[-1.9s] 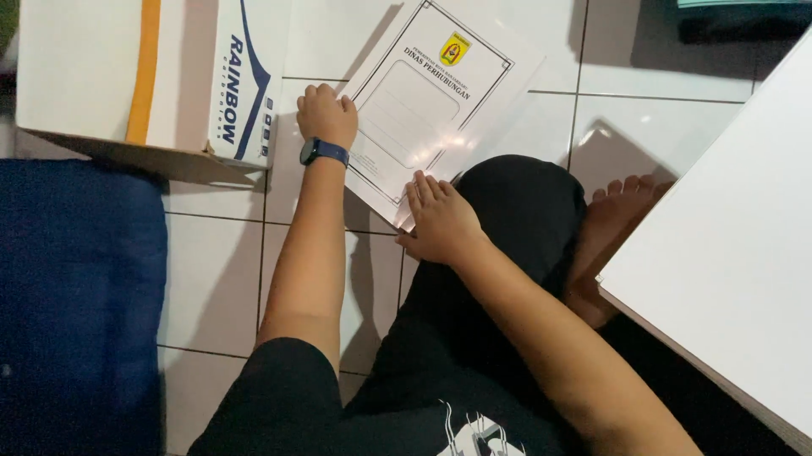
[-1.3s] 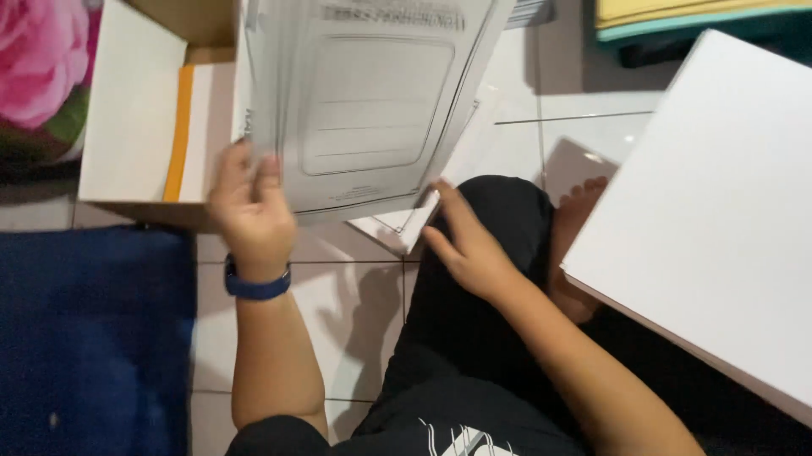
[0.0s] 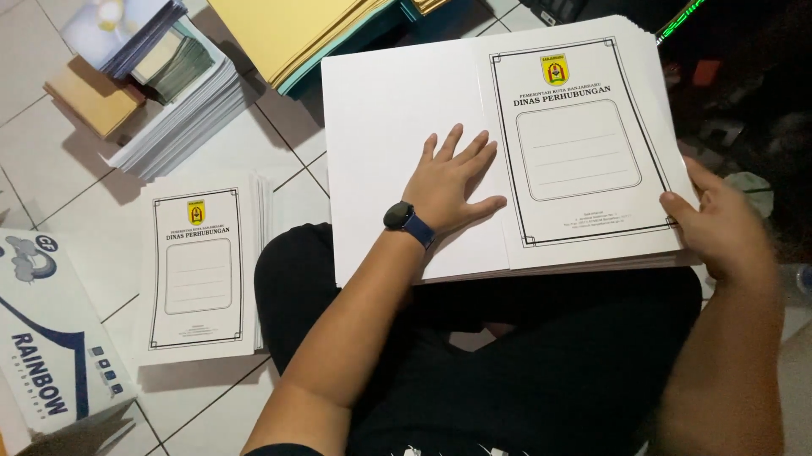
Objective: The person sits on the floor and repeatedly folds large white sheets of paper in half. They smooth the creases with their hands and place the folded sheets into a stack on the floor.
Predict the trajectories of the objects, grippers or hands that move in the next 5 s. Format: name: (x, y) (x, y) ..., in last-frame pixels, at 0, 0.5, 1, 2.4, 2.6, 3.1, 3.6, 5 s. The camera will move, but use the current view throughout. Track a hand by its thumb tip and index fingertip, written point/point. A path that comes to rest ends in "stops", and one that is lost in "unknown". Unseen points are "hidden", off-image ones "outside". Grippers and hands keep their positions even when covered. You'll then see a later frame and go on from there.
white folder with yellow crest: (577, 146) (573, 148) (583, 142) (493, 153) (490, 152) (499, 154) (497, 160) (509, 151)
left hand: (503, 202)/(495, 144) (500, 206)/(494, 154) (500, 205)/(494, 155) (455, 140)/(460, 107) (448, 144)/(450, 106) (460, 142)/(455, 104) (517, 219)/(508, 176) (494, 185)/(483, 144)
right hand: (667, 197)/(678, 157) (665, 200)/(680, 171) (792, 167)/(699, 137) (483, 231)/(477, 191) (465, 149)/(466, 112) (462, 105)/(469, 67) (576, 204)/(613, 161) (596, 190)/(642, 154)

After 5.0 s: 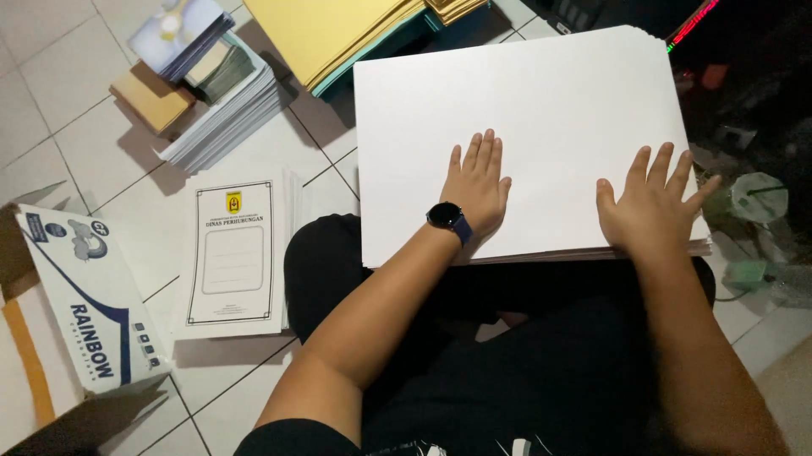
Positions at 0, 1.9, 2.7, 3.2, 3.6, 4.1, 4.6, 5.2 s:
white folder with yellow crest: (523, 146) (528, 174) (523, 175) (526, 148) (513, 161) (510, 164) (525, 149) (525, 149)
left hand: (507, 178)/(498, 140) (508, 186)/(493, 144) (509, 185)/(495, 143) (504, 186)/(491, 145) (521, 146)/(509, 109) (518, 85)/(502, 53) (471, 240)/(480, 224) (226, 286)/(185, 286)
right hand: (605, 182)/(650, 150) (513, 120)/(526, 119) unknown

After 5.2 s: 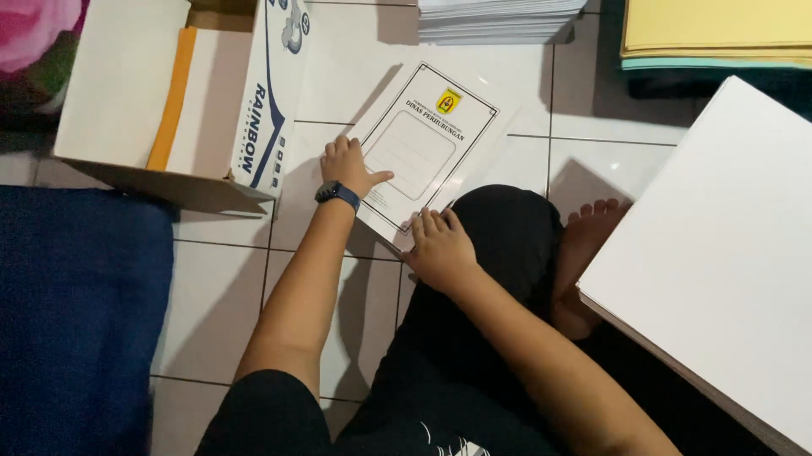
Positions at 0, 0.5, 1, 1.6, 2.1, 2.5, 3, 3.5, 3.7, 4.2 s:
white folder with yellow crest: (419, 149) (415, 146) (414, 135) outside outside outside outside outside outside outside
left hand: (392, 176)/(356, 145) (363, 146)/(343, 141) (345, 136)/(336, 133) (694, 242)/(693, 225) (809, 333)/outside outside (787, 368)/outside outside (803, 309)/(809, 287) outside
right hand: (408, 264)/(414, 227) (383, 261)/(396, 220) (388, 255)/(392, 216) outside outside outside outside outside outside (772, 342)/(765, 310)

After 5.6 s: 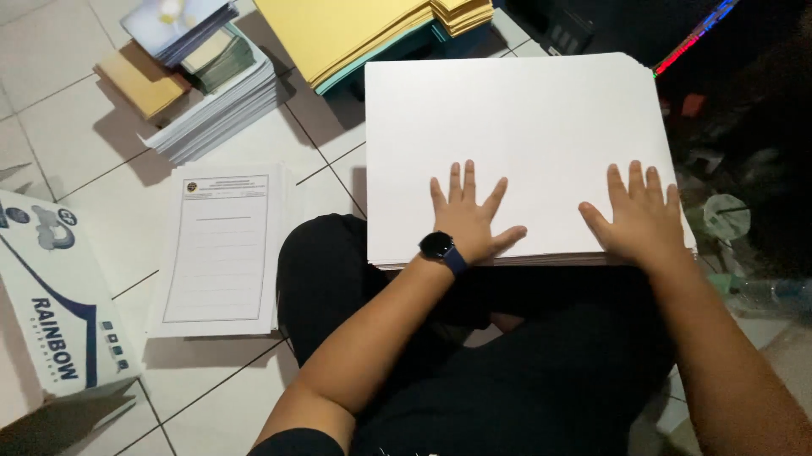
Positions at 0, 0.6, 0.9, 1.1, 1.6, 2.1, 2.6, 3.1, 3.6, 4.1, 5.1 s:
white folder with yellow crest: (520, 158) (519, 158) (523, 159) (526, 157) (523, 143) (521, 135) (519, 135) (522, 150) (520, 137) (521, 142) (516, 149)
stack of large white sheets: (520, 163) (520, 163) (520, 163) (549, 161) (523, 163) (521, 145) (521, 136) (519, 157) (521, 153) (509, 162) (509, 162)
left hand: (524, 225)/(505, 178) (522, 102)/(511, 72) (541, 227)/(526, 189) (503, 266)/(516, 222) (481, 218)/(504, 204) (482, 225)/(471, 201) (404, 71)/(381, 90) (419, 123)/(395, 98) (501, 233)/(485, 182) (471, 243)/(487, 187) (533, 86)/(521, 55)
right hand: (577, 204)/(606, 166) (586, 198)/(617, 163) (584, 198)/(615, 170) (592, 202)/(621, 167) (592, 191)/(615, 166) (582, 179)/(606, 166) (683, 126)/(659, 136) (650, 153)/(638, 153) (523, 222)/(520, 186) (496, 81)/(504, 50) (607, 177)/(628, 144)

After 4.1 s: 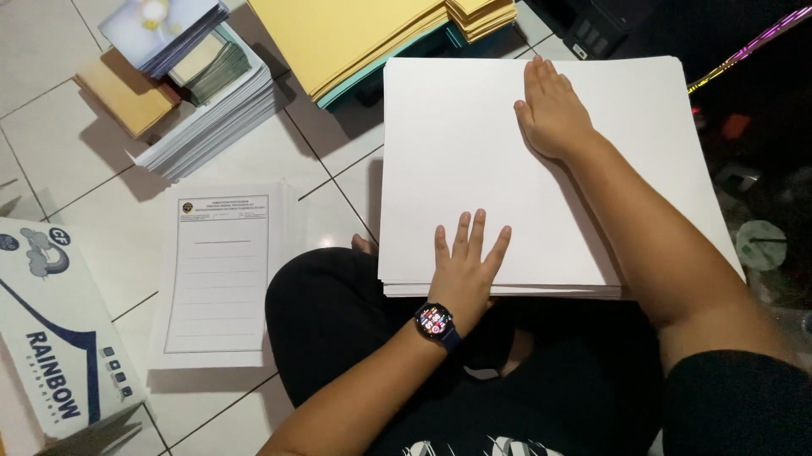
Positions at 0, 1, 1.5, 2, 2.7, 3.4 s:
white folder with yellow crest: (546, 171) (538, 175) (543, 173) (491, 194) stops
left hand: (489, 285)/(508, 229) (561, 109)/(549, 72) (560, 155)/(550, 115) (389, 277)/(397, 253) (182, 290)/(162, 300) (169, 294)/(151, 301)
right hand: (520, 106)/(530, 68) (643, 222)/(667, 183) (639, 222)/(664, 185) (441, 264)/(460, 213) (277, 372)/(256, 336) (259, 368)/(244, 344)

